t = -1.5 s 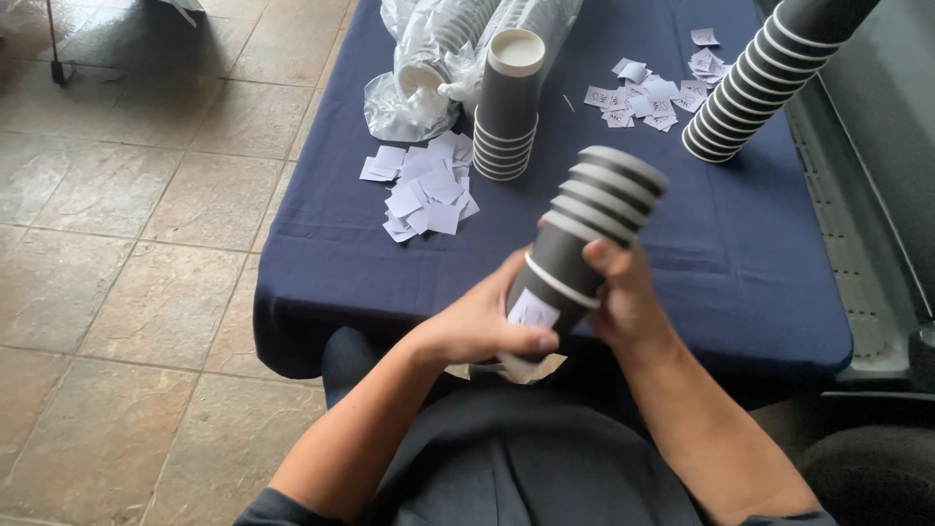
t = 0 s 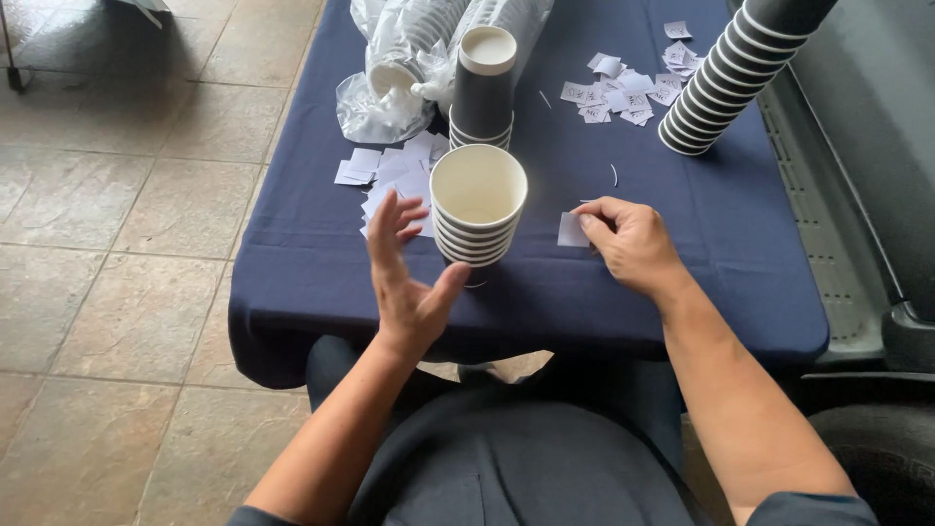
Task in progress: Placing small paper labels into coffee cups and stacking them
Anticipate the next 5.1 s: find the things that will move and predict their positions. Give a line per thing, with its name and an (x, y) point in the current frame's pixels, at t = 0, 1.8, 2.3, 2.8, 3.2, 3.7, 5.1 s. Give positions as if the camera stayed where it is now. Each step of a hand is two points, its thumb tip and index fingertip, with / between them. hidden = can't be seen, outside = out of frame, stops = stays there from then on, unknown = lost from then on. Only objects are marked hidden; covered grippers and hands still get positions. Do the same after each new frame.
small printed paper label: hidden hidden hidden (617, 100) (599, 200) (586, 266) (586, 256)
right hand: (585, 219)/(575, 217) (641, 105)/(635, 101) (627, 105)/(620, 109) (633, 98)/(629, 94) (620, 203)/(615, 203) (583, 283)/(588, 280) (583, 273)/(587, 269)

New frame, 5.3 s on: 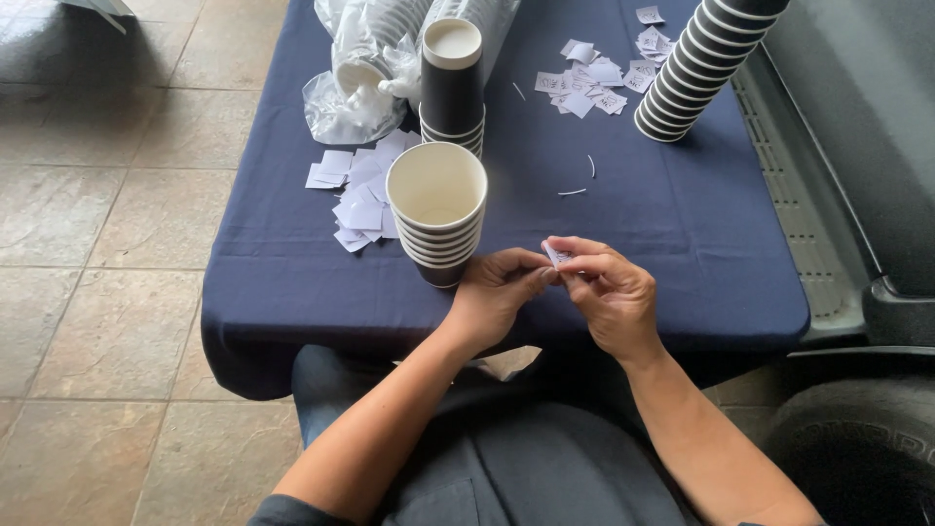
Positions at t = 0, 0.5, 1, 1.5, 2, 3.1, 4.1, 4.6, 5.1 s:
stack of black paper cups: (437, 213) (437, 213) (437, 213) (437, 213) (437, 213) (437, 213) (437, 213) (454, 211) (465, 217)
black paper cup: hidden hidden hidden hidden hidden hidden hidden (451, 265) (472, 266)
small printed paper label: (557, 254) (556, 254) (559, 254) (565, 253) (555, 265) (583, 259) (505, 308) (550, 243) (566, 255)
left hand: (557, 268)/(557, 262) (557, 268)/(558, 262) (559, 267)/(559, 261) (556, 272)/(557, 265) (549, 274)/(552, 268) (342, 222)/(352, 202) (494, 345)/(494, 304) (478, 271)/(438, 210) (473, 230)/(471, 216)
right hand: (554, 270)/(557, 267) (554, 271)/(557, 268) (556, 272)/(560, 268) (555, 272)/(557, 269) (546, 283)/(555, 268) (610, 252)/(605, 252) (522, 303)/(524, 299) (565, 268)/(565, 253) (585, 259)/(580, 255)

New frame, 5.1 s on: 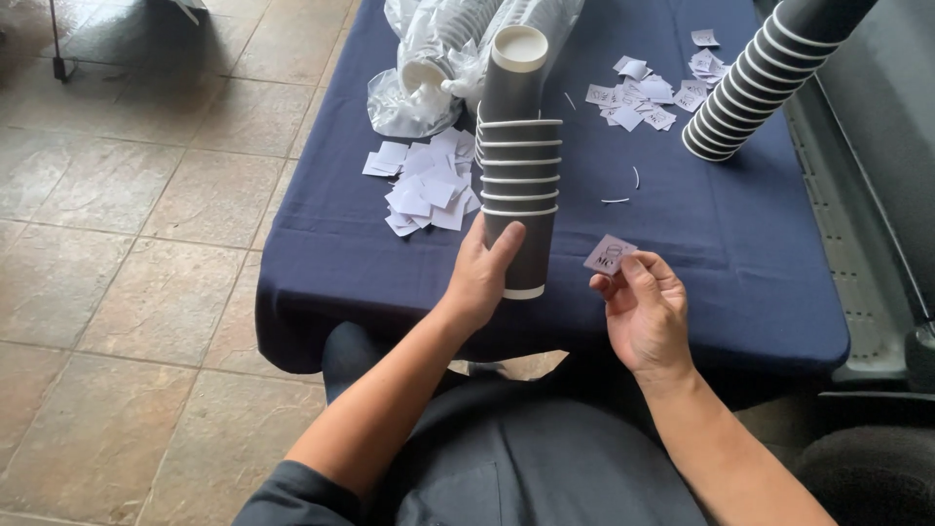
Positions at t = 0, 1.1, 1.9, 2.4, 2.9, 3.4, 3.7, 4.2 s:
stack of black paper cups: (519, 207) (535, 217) (549, 227) (567, 225) (570, 229) (670, 199) (559, 309) (537, 273)
black paper cup: (519, 256) (528, 265) (536, 276) (547, 275) (550, 278) (529, 288) (477, 198) (505, 171)
small printed paper label: (609, 256) (544, 265) (538, 279) (545, 290) (545, 291) (526, 298) (488, 211) (520, 203)
left hand: (525, 221)/(522, 209) (532, 232)/(521, 233) (547, 255)/(537, 225) (571, 305)/(535, 208) (571, 301)/(536, 212) (541, 300)/(529, 222) (462, 193)/(438, 151) (504, 191)/(462, 129)
right hand: (628, 261)/(624, 256) (550, 263)/(557, 269) (559, 255)/(570, 219) (543, 252)/(562, 209) (536, 251)/(560, 209) (686, 193)/(639, 176) (558, 336)/(537, 291) (519, 303)/(515, 247)

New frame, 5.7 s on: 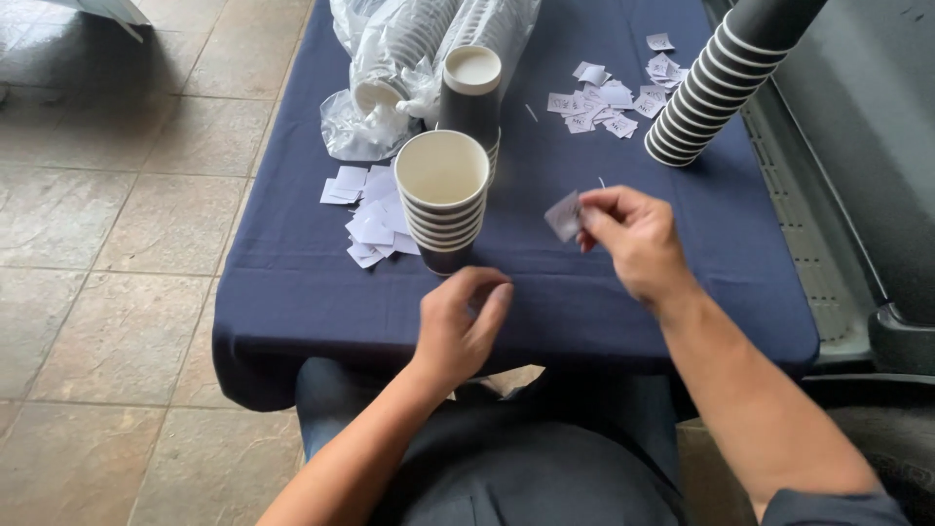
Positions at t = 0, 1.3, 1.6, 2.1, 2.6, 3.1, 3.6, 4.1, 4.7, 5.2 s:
small printed paper label: (565, 216) (532, 255) (533, 259) (536, 260) stops
left hand: (506, 288)/(506, 279) (518, 263)/(528, 270) (520, 269)/(527, 270) (529, 275)/(533, 270) stops
right hand: (583, 212)/(579, 200) (526, 274)/(528, 269) (528, 276)/(529, 271) (536, 276)/(537, 268) (533, 277)/(534, 272) stops

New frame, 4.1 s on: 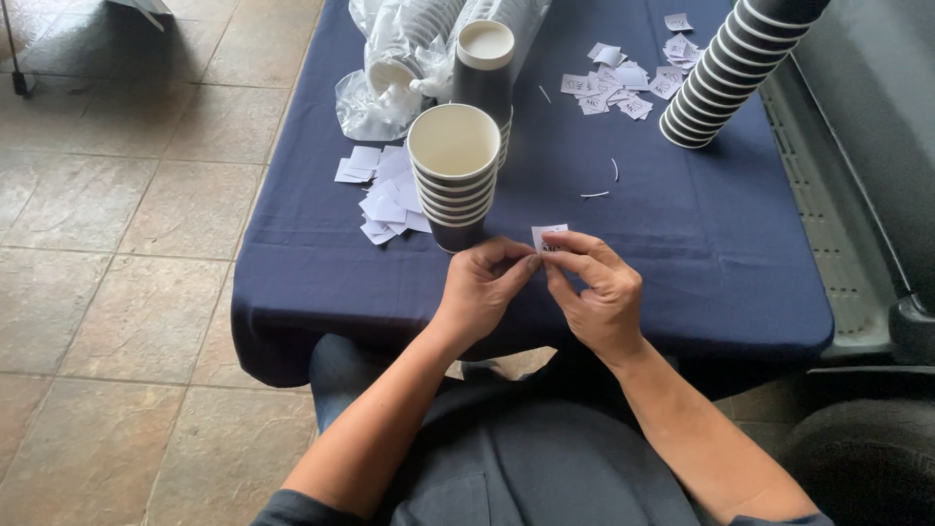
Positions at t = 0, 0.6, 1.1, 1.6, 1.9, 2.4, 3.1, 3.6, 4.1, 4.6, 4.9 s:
small printed paper label: (549, 240) (550, 239) (550, 241) (547, 241) (537, 250) (504, 269) (528, 280) (567, 243) (556, 248) (512, 275) (530, 275)
left hand: (537, 258)/(539, 253) (536, 260)/(540, 254) (537, 259)/(541, 253) (537, 260)/(539, 255) (537, 271)/(539, 264) (489, 292)/(492, 285) (514, 295)/(514, 292) (361, 239)/(360, 238) (428, 266)/(441, 255) (500, 301)/(508, 280) (477, 284)/(480, 262)
right hand: (542, 257)/(541, 253) (543, 258)/(541, 254) (543, 260)/(541, 255) (539, 263)/(541, 255) (544, 257)/(546, 258) (539, 277)/(545, 269) (552, 272)/(547, 277) (595, 244)/(590, 246) (581, 251)/(577, 252) (530, 281)/(530, 265) (546, 269)/(546, 273)

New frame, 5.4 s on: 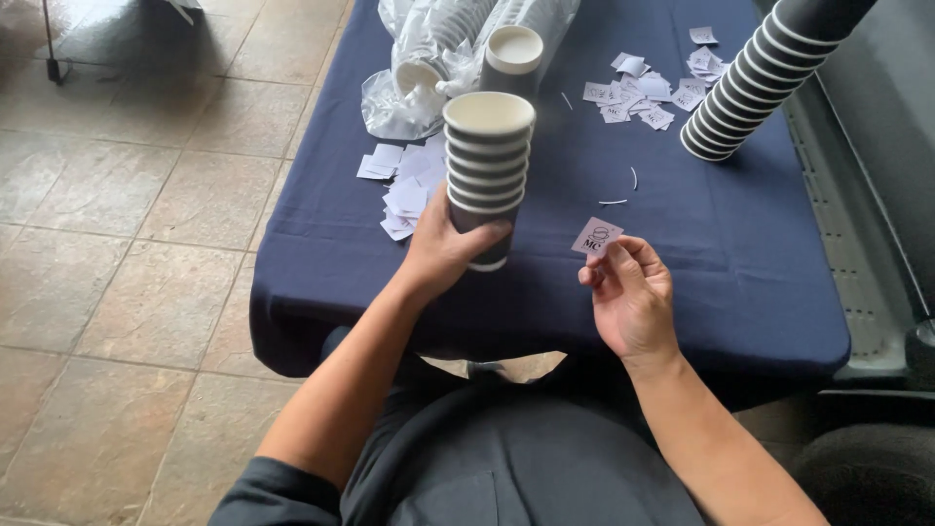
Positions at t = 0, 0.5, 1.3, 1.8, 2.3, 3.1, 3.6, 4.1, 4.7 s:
stack of black paper cups: (486, 178) (500, 198) (512, 197) (509, 191) (526, 198) (534, 205) (538, 228) (575, 232) (599, 236)
black paper cup: (489, 118) (491, 121) (519, 116) (506, 112) (527, 123) (546, 131) (549, 158) (597, 179) (630, 178)
small printed paper label: (596, 238) (602, 234) (603, 236) (580, 249) (544, 252) (536, 253) (529, 281) (545, 293) (544, 311)
left hand: (511, 224)/(481, 183) (497, 221)/(509, 197) (486, 223)/(508, 208) (497, 218)/(510, 207) (512, 228)/(526, 206) (540, 257)/(524, 213) (546, 274)/(528, 210) (569, 308)/(537, 208) (572, 322)/(549, 227)
right hand: (614, 245)/(612, 242) (622, 241)/(621, 237) (622, 242)/(621, 239) (596, 252)/(596, 248) (558, 254)/(560, 258) (541, 256)/(562, 249) (540, 261)/(557, 220) (530, 255)/(557, 207) (585, 234)/(582, 206)

